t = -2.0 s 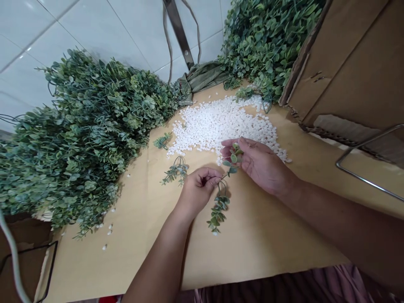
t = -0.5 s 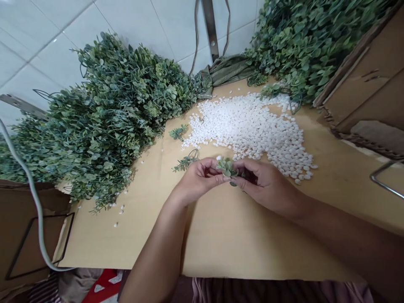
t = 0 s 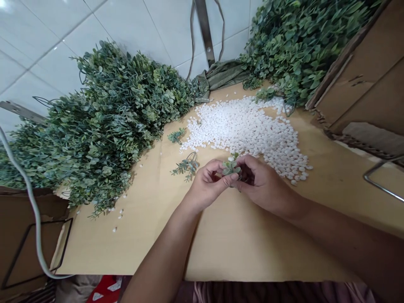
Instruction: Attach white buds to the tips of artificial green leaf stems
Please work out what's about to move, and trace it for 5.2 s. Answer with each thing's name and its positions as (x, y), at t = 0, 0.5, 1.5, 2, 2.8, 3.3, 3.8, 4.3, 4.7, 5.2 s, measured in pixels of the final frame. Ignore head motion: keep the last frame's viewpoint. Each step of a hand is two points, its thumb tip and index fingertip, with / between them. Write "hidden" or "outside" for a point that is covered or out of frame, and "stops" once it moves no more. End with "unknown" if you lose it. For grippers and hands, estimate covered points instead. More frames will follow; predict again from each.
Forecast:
artificial green leaf sprig: (232, 168) (228, 166) (227, 169) (227, 174) (237, 186) stops
left hand: (243, 176)/(231, 178) (241, 181)/(235, 171) (235, 179)/(226, 174) (237, 188)/(231, 175) (219, 153)/(223, 153) (229, 172)/(227, 169) (228, 173)/(224, 169) (232, 175)/(227, 172) stops
right hand: (231, 178)/(233, 172) (236, 171)/(236, 169) (235, 170)/(231, 167) (234, 175)/(236, 175) (234, 170)/(247, 179) (232, 172)/(241, 181) (229, 173)/(237, 183) (229, 175)/(236, 183) stops

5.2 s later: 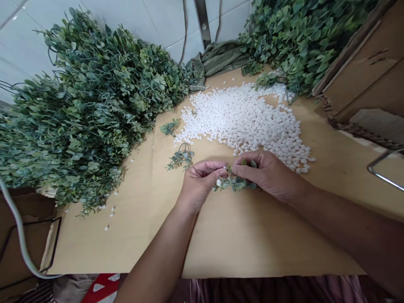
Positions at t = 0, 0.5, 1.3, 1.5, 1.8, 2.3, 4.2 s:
artificial green leaf sprig with looped stem: (181, 157) (181, 157) (181, 157) (181, 157) (181, 157) (181, 157) (210, 166)
left hand: (232, 171)/(225, 166) (232, 171)/(225, 169) (229, 170)/(226, 169) (231, 169)/(228, 170) (232, 169)/(227, 169) (230, 166)/(226, 167) (208, 171)/(214, 161)
right hand: (230, 169)/(236, 177) (223, 173)/(233, 180) (228, 171)/(233, 178) (229, 170)/(233, 177) (229, 168)/(233, 176) (229, 167)/(233, 174) (291, 193)/(268, 184)

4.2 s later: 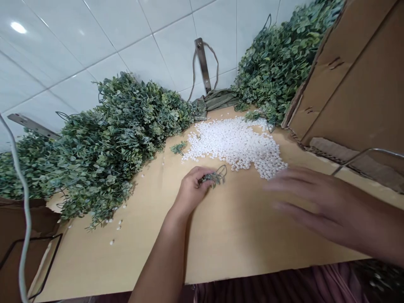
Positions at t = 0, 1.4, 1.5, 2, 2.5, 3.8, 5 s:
artificial green leaf sprig with looped stem: (213, 177) (224, 188) (223, 187) (225, 187) (225, 182) (226, 189) (224, 183)
left hand: (212, 182)/(216, 174) (184, 151)/(189, 148) (194, 157)/(197, 156) (201, 162)/(202, 161) (219, 174)/(215, 171) (219, 176)/(218, 175) (221, 173)/(218, 175)
right hand: (268, 188)/(255, 185) (221, 180)/(229, 190) (221, 179)/(228, 189) (222, 181)/(225, 188) (221, 177)/(225, 181) (222, 177)/(226, 184) (226, 175)/(229, 182)

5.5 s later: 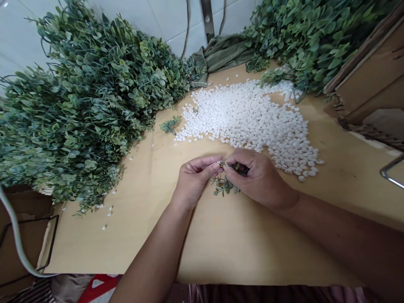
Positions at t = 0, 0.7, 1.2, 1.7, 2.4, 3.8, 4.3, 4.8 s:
artificial green leaf sprig with looped stem: (227, 180) (227, 180) (228, 178) (227, 180) (228, 181) (239, 181) (232, 184) (236, 185)
small white bud: (220, 162) (220, 163) (220, 160) (223, 162) (221, 163) hidden hidden (219, 193)
left hand: (225, 165)/(221, 160) (228, 165)/(223, 162) (226, 163)/(222, 159) (231, 165)/(224, 164) (220, 177)/(214, 178) (220, 145)/(217, 144) (224, 164)/(222, 157) (224, 162)/(220, 159)

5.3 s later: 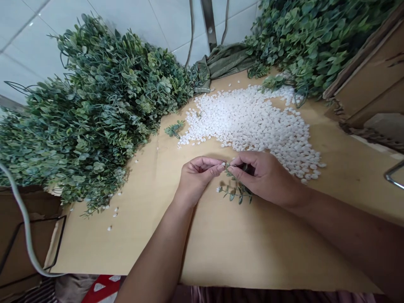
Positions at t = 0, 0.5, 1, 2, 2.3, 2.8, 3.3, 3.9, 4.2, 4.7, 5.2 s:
artificial green leaf sprig with looped stem: (237, 185) (237, 187) (237, 188) (242, 184) (242, 179) (230, 181) (239, 199) (246, 189) (248, 189) (249, 194) (239, 187)
left hand: (227, 167)/(221, 165) (231, 171)/(224, 162) (234, 170)/(229, 166) (245, 180)/(239, 167) (226, 163)/(230, 160) (216, 156)/(220, 156) (221, 177)/(243, 173) (220, 164)/(227, 159) (235, 170)/(235, 170) (236, 171)/(232, 173) (224, 166)/(229, 172)
right hand: (231, 169)/(232, 174) (232, 171)/(235, 177) (232, 171)/(234, 178) (235, 194)/(225, 192) (271, 146)/(263, 168) (234, 174)/(250, 185) (222, 188)/(228, 189) (232, 171)/(231, 165) (232, 170)/(241, 162) (229, 180)/(238, 171) (229, 172)/(249, 186)

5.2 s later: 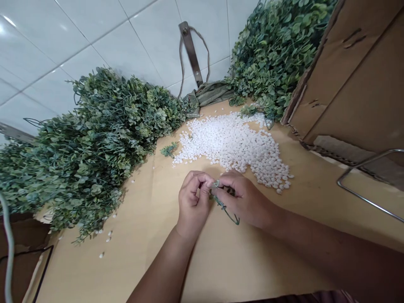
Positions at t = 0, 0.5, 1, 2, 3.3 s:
artificial green leaf sprig with looped stem: (223, 199) (241, 171) (232, 195) stops
left hand: (210, 182)/(214, 187) (221, 177)/(226, 173) (208, 173)/(207, 170) (217, 178)/(217, 174) (220, 181)/(220, 175)
right hand: (215, 187)/(231, 198) (235, 156)/(236, 168) (219, 180)/(223, 191) (221, 181)/(229, 190) (224, 181)/(231, 190)

